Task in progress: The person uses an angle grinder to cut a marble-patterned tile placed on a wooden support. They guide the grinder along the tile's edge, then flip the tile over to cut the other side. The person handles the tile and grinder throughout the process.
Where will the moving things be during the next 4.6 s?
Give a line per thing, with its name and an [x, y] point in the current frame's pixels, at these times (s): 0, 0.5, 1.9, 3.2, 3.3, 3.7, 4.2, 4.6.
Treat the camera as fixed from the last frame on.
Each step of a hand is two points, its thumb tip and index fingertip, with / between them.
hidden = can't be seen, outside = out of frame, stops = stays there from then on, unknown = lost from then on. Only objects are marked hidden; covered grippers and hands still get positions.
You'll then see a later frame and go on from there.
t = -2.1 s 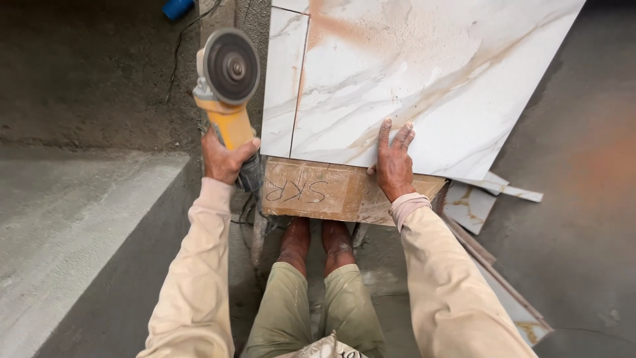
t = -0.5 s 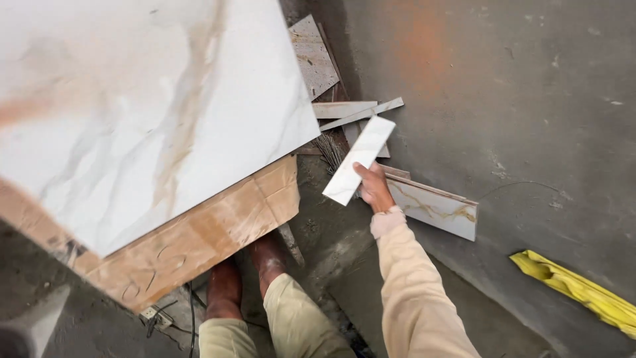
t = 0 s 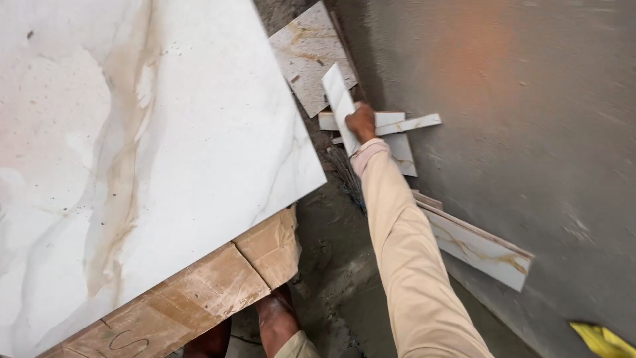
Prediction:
large white marble-patterned tile: [119, 139] [119, 139] outside [136, 127] [155, 156] [162, 246] [134, 244] [137, 96]
narrow white tile strip: [343, 109] [351, 124] hidden [355, 258] stops
right hand: [350, 118]/[354, 110] [355, 133]/[359, 123] [311, 134]/[331, 143] [350, 249]/[342, 279] [368, 279]/[362, 296] outside outside unknown

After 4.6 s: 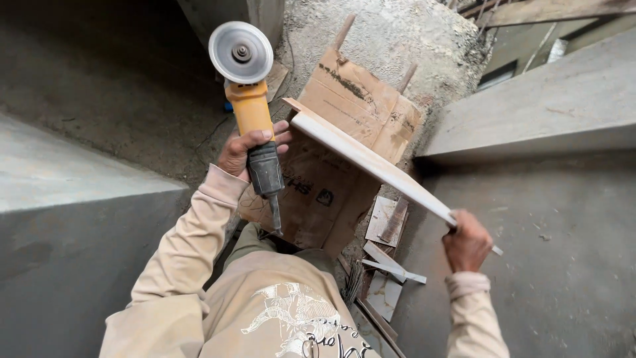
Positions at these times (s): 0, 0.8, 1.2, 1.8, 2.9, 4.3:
yellow angle grinder: [251, 113] [275, 83] [288, 78] [294, 79] stops
large white marble-patterned tile: [378, 167] [395, 105] [405, 96] [407, 95] [403, 91] [402, 91]
left hand: [273, 134]/[275, 127] [286, 112]/[271, 95] [295, 106]/[281, 90] stops
right hand: [457, 222]/[452, 220] [433, 106]/[437, 96] [429, 90]/[446, 81] [431, 89]/[447, 79] [433, 90]/[446, 79] [436, 91]/[444, 79]

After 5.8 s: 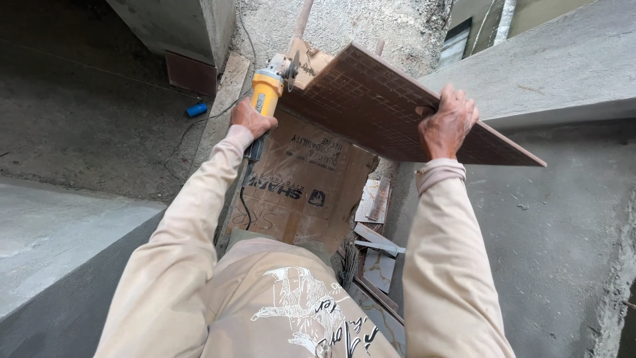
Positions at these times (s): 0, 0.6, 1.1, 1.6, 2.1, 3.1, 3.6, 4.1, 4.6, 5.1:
yellow angle grinder: [264, 96] [180, 171] [212, 198] [215, 221] [202, 268] [206, 282] [209, 272] [213, 261] [216, 252] [220, 240]
large white marble-patterned tile: [393, 111] [335, 187] [328, 187] [323, 193] [323, 194] [324, 198] stops
left hand: [275, 124]/[257, 107] [202, 185]/[179, 172] [226, 211]/[209, 199] [226, 236]/[211, 225] [215, 283]/[196, 277] [217, 302]/[198, 295] [219, 292]/[201, 286] [224, 282]/[205, 275] [227, 272]/[208, 264] [230, 260]/[213, 252]
right hand: [427, 110]/[440, 105] [352, 255]/[345, 235] [333, 263]/[328, 245] [322, 270]/[319, 248] [317, 271]/[313, 247] [317, 273]/[313, 248] [317, 278]/[312, 251] [315, 280]/[312, 252] [315, 273]/[313, 252] [315, 270]/[313, 252]

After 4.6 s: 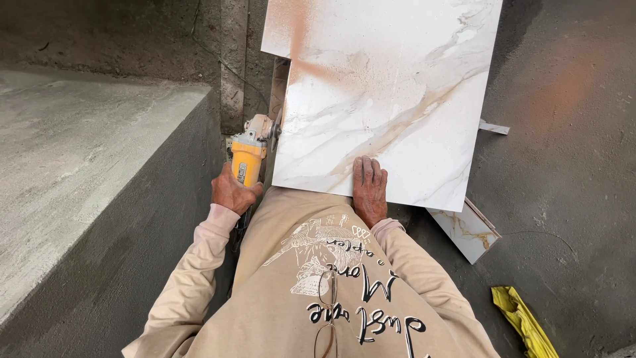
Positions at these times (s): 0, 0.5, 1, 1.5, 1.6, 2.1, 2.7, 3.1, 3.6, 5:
yellow angle grinder: [246, 164] [248, 153] [250, 139] [253, 128] [253, 126] [255, 114] [256, 108] [250, 122] [239, 189] [242, 190]
left hand: [261, 186]/[241, 177] [262, 174]/[243, 165] [263, 163]/[245, 153] [265, 152]/[246, 144] [266, 150]/[246, 141] [268, 140]/[249, 130] [268, 134]/[250, 124] [265, 148]/[245, 138] [256, 210]/[235, 202] [257, 212]/[237, 203]

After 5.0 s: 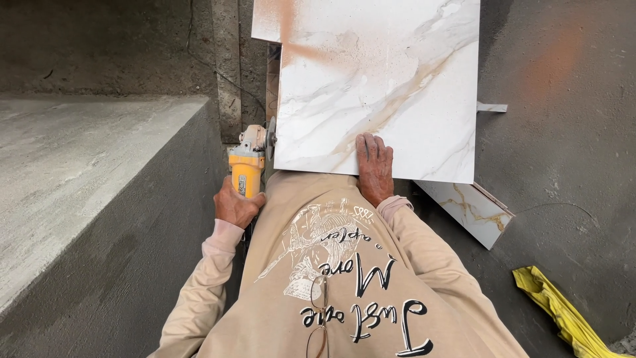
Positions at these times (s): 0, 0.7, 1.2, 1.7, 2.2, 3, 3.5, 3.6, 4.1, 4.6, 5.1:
yellow angle grinder: [245, 175] [247, 139] [250, 114] [252, 97] [251, 94] [250, 94] [249, 92] [250, 93] [208, 125] [195, 170] [212, 213]
large white marble-patterned tile: [370, 65] [373, 59] [372, 58] [378, 57] [377, 57] [375, 55] [374, 54] [374, 55] [373, 60] [385, 45] [353, 60]
left hand: [262, 196]/[242, 189] [261, 162]/[242, 154] [263, 138]/[245, 131] [263, 123]/[246, 115] [262, 118]/[245, 109] [264, 119]/[245, 110] [262, 118]/[244, 109] [261, 118]/[243, 109] [234, 143]/[211, 137] [222, 182]/[202, 181] [238, 219]/[220, 222]
right hand: [367, 168]/[358, 136] [367, 167]/[358, 136] [366, 163]/[358, 135] [366, 163]/[360, 133] [366, 163]/[360, 134] [368, 166]/[360, 134] [369, 166]/[361, 134] [369, 166]/[361, 134] [387, 166]/[371, 131] [421, 140]/[398, 107] [333, 162]/[312, 154]

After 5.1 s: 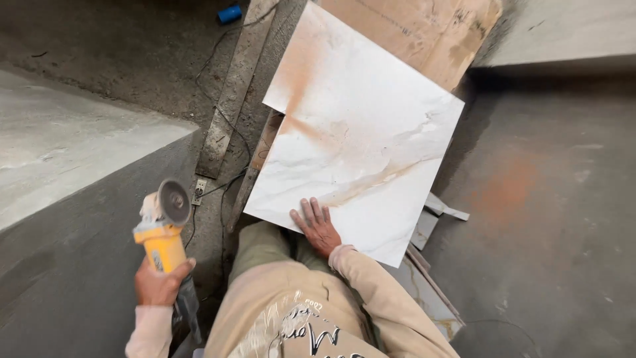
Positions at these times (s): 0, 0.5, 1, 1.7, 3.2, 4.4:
yellow angle grinder: [164, 249] [195, 258] [201, 251] [270, 220] [227, 291] [206, 339]
large white marble-patterned tile: [353, 139] [357, 117] [362, 118] stops
left hand: [191, 262]/[169, 260] [216, 268]/[197, 266] [220, 261]/[200, 252] [285, 245]/[264, 229] [245, 312]/[232, 295] [236, 346]/[222, 319]
right hand: [309, 226]/[292, 213] [302, 193]/[286, 183] [270, 251]/[275, 248] [287, 294]/[283, 297] outside/[244, 343] outside

